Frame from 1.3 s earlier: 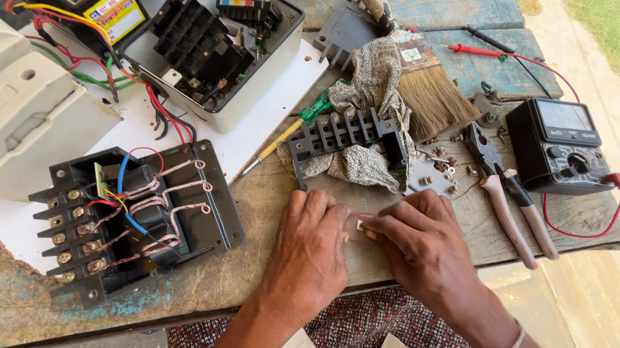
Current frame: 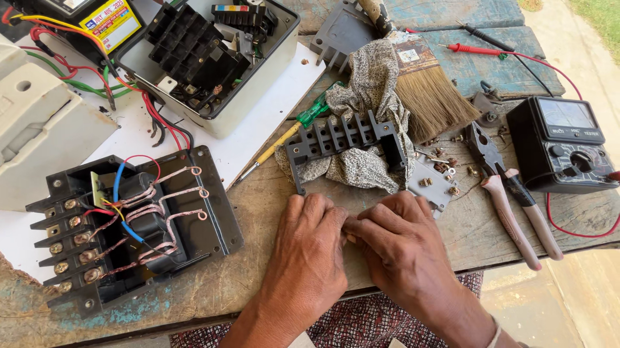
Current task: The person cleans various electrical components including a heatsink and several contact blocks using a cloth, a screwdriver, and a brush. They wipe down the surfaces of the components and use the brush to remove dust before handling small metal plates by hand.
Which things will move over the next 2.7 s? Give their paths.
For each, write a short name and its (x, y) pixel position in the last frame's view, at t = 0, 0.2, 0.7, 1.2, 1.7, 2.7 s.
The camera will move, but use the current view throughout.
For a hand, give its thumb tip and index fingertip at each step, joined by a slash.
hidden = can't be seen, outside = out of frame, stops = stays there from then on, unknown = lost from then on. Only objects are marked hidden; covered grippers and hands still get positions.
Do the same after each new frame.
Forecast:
small metal contact plate: (346, 235) (369, 241) (348, 233) (349, 231) (365, 236) (370, 240)
right hand: (362, 247)/(356, 230) (370, 248)/(365, 230) (367, 244)/(362, 230) (369, 252)/(364, 235) (372, 245)/(370, 233) (378, 250)/(374, 232)

